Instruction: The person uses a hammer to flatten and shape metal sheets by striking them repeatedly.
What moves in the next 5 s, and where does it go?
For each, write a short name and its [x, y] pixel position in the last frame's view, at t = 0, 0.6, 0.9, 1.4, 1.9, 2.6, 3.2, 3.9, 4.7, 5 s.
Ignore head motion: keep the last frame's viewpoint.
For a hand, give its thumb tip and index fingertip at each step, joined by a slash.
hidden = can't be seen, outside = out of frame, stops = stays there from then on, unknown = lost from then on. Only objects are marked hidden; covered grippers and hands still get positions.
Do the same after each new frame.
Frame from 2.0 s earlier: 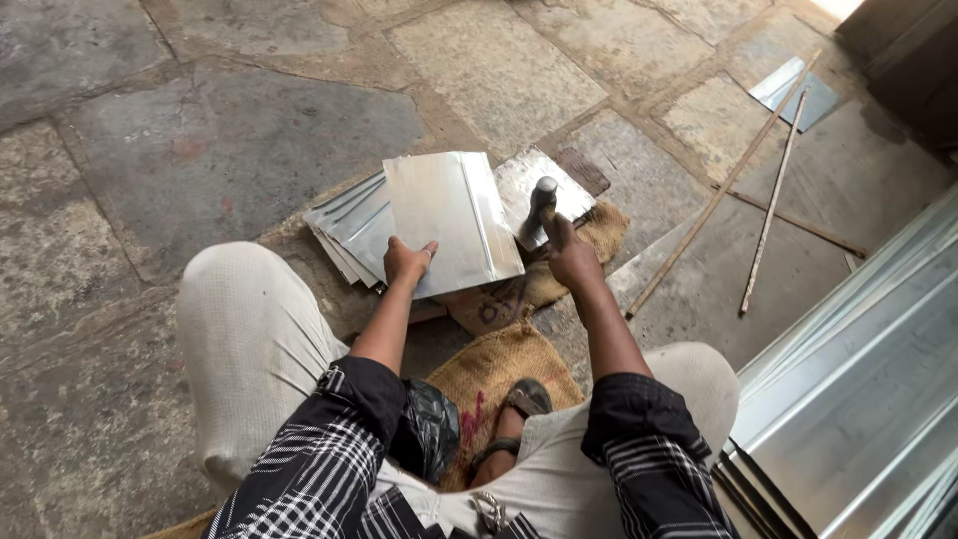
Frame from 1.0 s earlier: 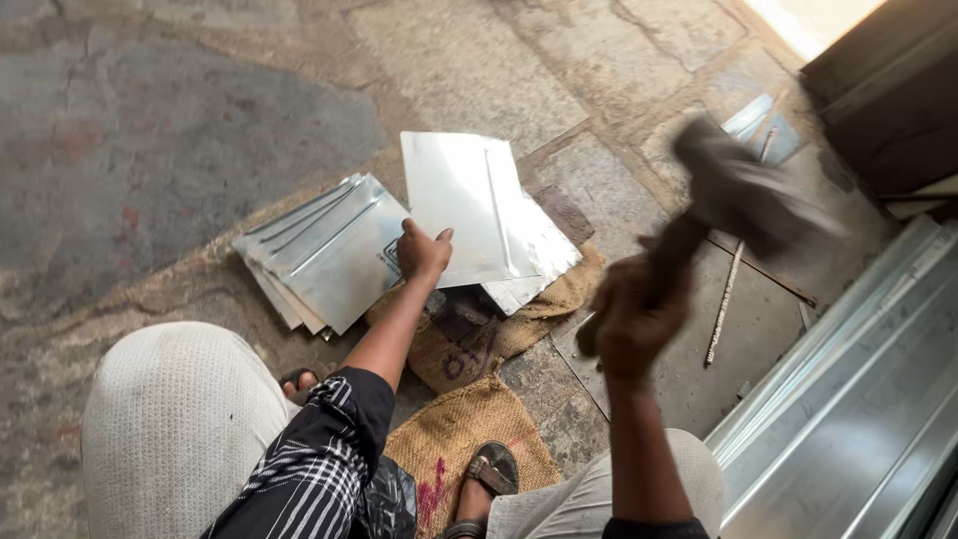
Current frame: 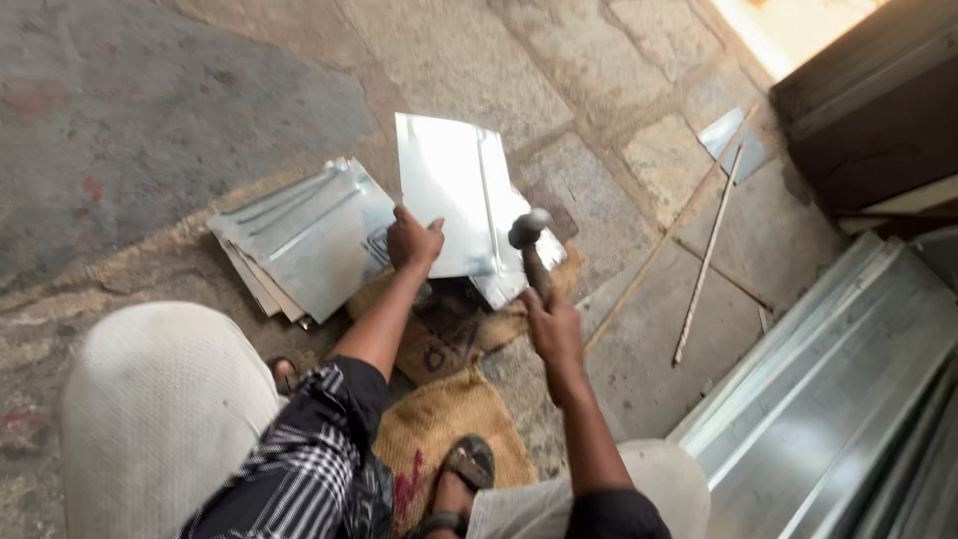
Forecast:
hammer with wooden handle: [534, 266] [553, 272] [543, 281] [588, 251] [533, 257] [553, 235] [555, 236] [556, 282] [738, 316] [769, 334]
plain ribbed metal sheet: [455, 195] [459, 196] [462, 198] [459, 295] [464, 309] [464, 313] [459, 315] [462, 313] [529, 358] [521, 376]
left hand: [444, 216]/[410, 214] [443, 218]/[404, 215] [443, 224]/[406, 219] [432, 318]/[390, 298] [431, 335]/[395, 321] [429, 340]/[392, 322] [433, 340]/[392, 323] [430, 330]/[395, 314] [478, 338]/[468, 347] [485, 359]/[479, 370]
right hand: [535, 285]/[542, 296] [540, 302]/[538, 312] [537, 304]/[531, 319] [580, 272]/[569, 283] [545, 261]/[545, 267] [552, 267]/[551, 277] [557, 270]/[558, 273] [560, 301]/[558, 303] [734, 339]/[717, 334] [765, 354]/[746, 347]

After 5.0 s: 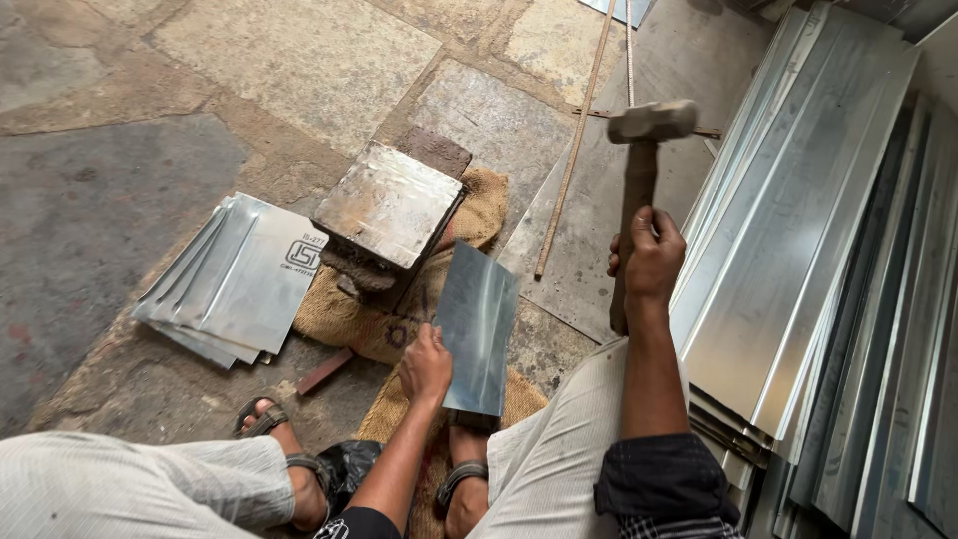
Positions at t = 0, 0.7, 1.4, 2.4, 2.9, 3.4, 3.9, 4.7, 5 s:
hammer with wooden handle: [639, 187] [695, 185] [635, 175] [571, 178] [577, 186] [566, 178] [517, 219] [510, 215] [520, 171]
plain ribbed metal sheet: [474, 329] [540, 292] [577, 276] stops
metal sheet with printed logo: [257, 274] [257, 274] [257, 274] [252, 262] [355, 254] [396, 258] [374, 268] [382, 297] [380, 293]
left hand: [435, 330]/[437, 342] [499, 304]/[495, 297] [376, 347]/[371, 375] [234, 313]/[231, 315] [218, 219]/[230, 223] [330, 226]/[300, 251] [351, 304]/[329, 308] [364, 322]/[325, 327] [360, 318]/[329, 331]
right hand: [642, 207]/[628, 208] [684, 197]/[664, 202] [639, 179]/[625, 189] [567, 188]/[561, 201] [567, 196]/[560, 207] [547, 212]/[554, 203] [516, 242]/[517, 232] [534, 229]/[494, 257] [475, 209]/[484, 196]

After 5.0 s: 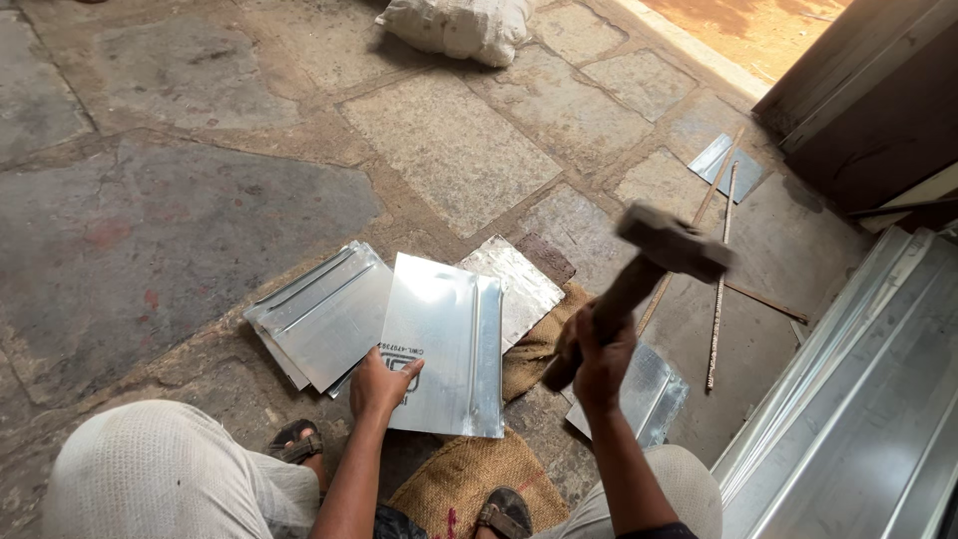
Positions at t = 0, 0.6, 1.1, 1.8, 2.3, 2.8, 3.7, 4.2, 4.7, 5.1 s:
hammer with wooden handle: [629, 292] [572, 247] [540, 326] [576, 267] [532, 292] [685, 177] [524, 289] [755, 194] [544, 277] [659, 233]
metal sheet with printed logo: [442, 347] [450, 349] [435, 339] [436, 323] [439, 320] [445, 302] [441, 295] [443, 291] stops
left hand: [422, 363]/[388, 364] [418, 366]/[376, 356] [411, 360]/[376, 357] [413, 339]/[375, 334] [416, 334]/[376, 329] [419, 312]/[384, 304] [419, 311]/[384, 308] stops
right hand: [578, 309]/[589, 301] [543, 256]/[556, 258] [519, 345]/[532, 346] [560, 279]/[559, 282] [534, 290]/[530, 309] [626, 228]/[599, 236] [538, 289]/[527, 312] [672, 235]/[639, 224] [538, 298]/[535, 312] [583, 284]/[561, 281]

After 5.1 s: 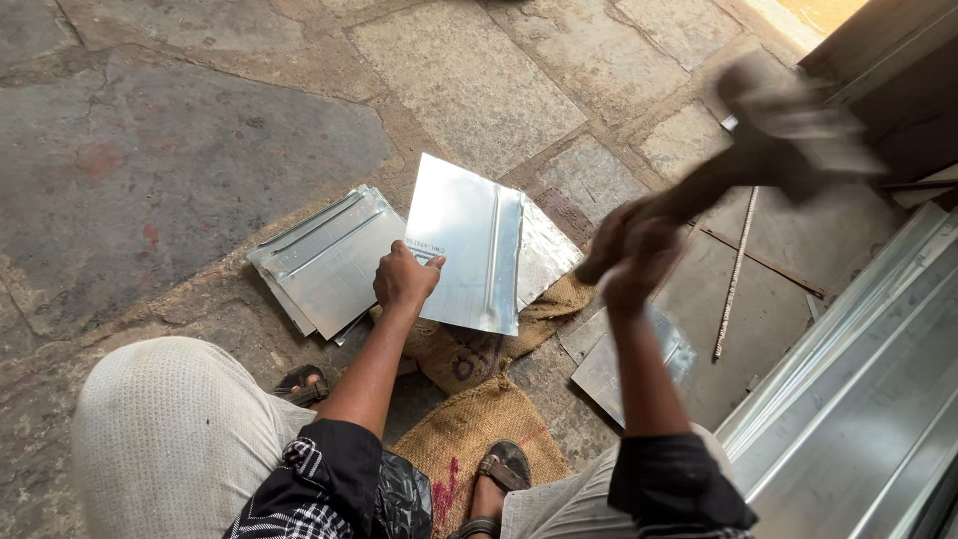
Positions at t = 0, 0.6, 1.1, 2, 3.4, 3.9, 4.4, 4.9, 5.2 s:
hammer with wooden handle: [704, 187] [889, 162] [626, 227] [798, 170] [728, 212] [581, 281] [661, 257] [728, 240] [551, 286]
metal sheet with printed logo: [464, 246] [466, 241] [466, 238] [468, 230] [473, 214] [464, 213] stops
left hand: [442, 262]/[405, 261] [448, 255]/[410, 254] [446, 252]/[411, 253] [449, 244]/[413, 246] [454, 227]/[417, 227] [447, 227]/[410, 225] stops
right hand: [618, 240]/[592, 237] [860, 214]/[784, 171] [639, 253]/[604, 270] [720, 241]/[680, 236] [685, 269]/[649, 267] [581, 285]/[569, 304] [634, 298]/[612, 289] [653, 289]/[633, 283] [546, 308]/[550, 316]

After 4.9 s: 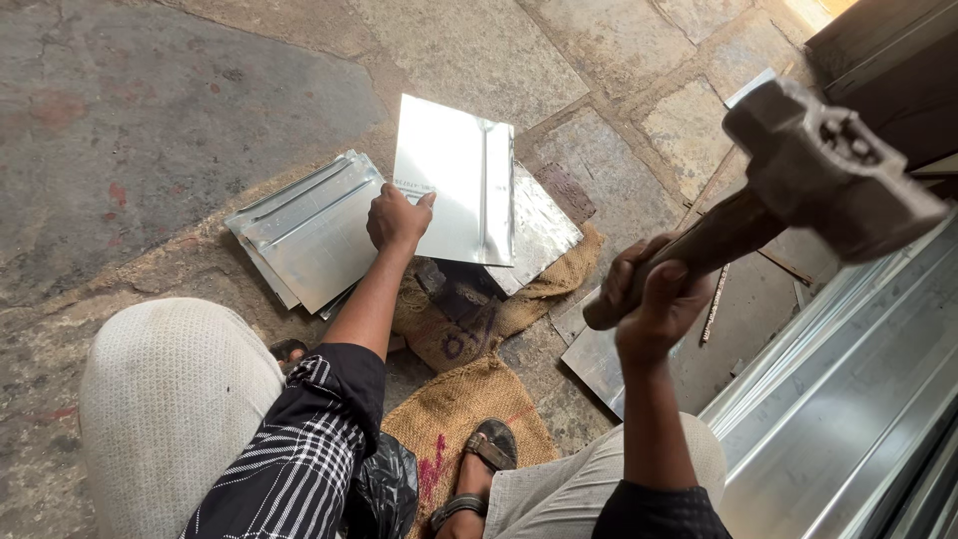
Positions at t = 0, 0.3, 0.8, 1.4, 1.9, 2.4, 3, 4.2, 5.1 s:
hammer with wooden handle: [733, 228] [543, 268] [548, 266] [530, 282] [539, 264] [584, 249] [636, 220] [680, 195] [545, 258]
metal sheet with printed logo: [454, 181] [452, 183] [450, 176] [442, 176] [447, 180] [452, 186] [455, 189] [452, 197] [452, 206]
left hand: [434, 199]/[400, 201] [433, 198]/[397, 201] [429, 197]/[395, 198] [427, 196]/[392, 197] [427, 197]/[394, 201] [431, 203]/[396, 206] [433, 206]/[398, 209] [431, 214]/[397, 218] [425, 225]/[391, 228]
right hand: [656, 275]/[634, 268] [538, 290]/[541, 298] [539, 285]/[541, 292] [544, 291]/[531, 312] [547, 281]/[537, 299] [574, 277]/[554, 283] [597, 269]/[580, 268] [650, 259]/[614, 259] [554, 276]/[541, 285]

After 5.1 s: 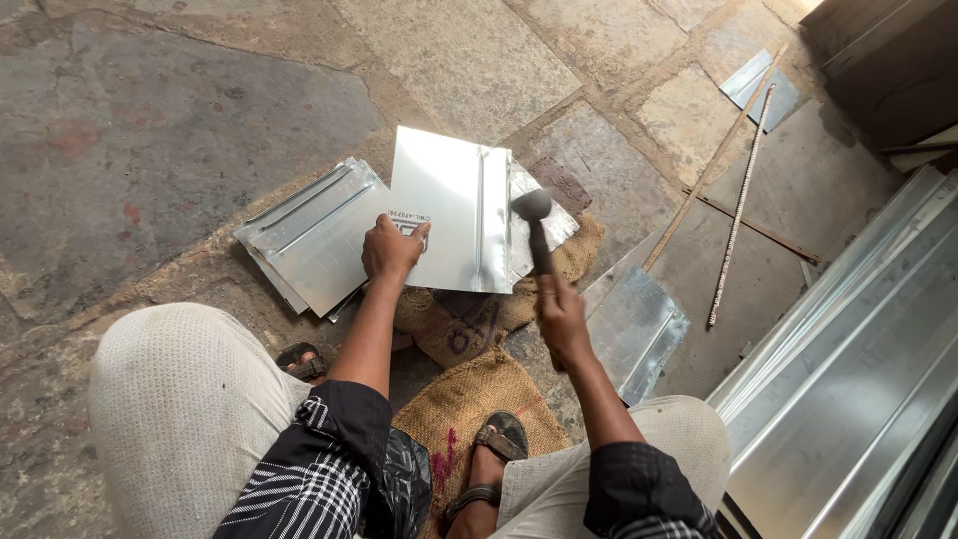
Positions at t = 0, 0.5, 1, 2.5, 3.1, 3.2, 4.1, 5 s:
hammer with wooden handle: [540, 255] [663, 199] [643, 207] [594, 215] [629, 193] [566, 226] stops
metal sheet with printed logo: [451, 210] [450, 222] [449, 224] [443, 230] [444, 229] [445, 228] [438, 237] [445, 238]
left hand: [426, 230]/[393, 235] [426, 237]/[394, 241] [422, 240]/[392, 245] [419, 243]/[387, 246] [421, 242]/[389, 244] [421, 243]/[389, 244] [415, 250]/[383, 253] [419, 251]/[389, 254]
right hand: [549, 272]/[538, 282] [631, 255]/[599, 255] [626, 255]/[598, 265] [580, 250]/[563, 256] [604, 244]/[585, 245] [565, 252]/[553, 267] [574, 250]/[555, 269] [566, 253]/[550, 268]

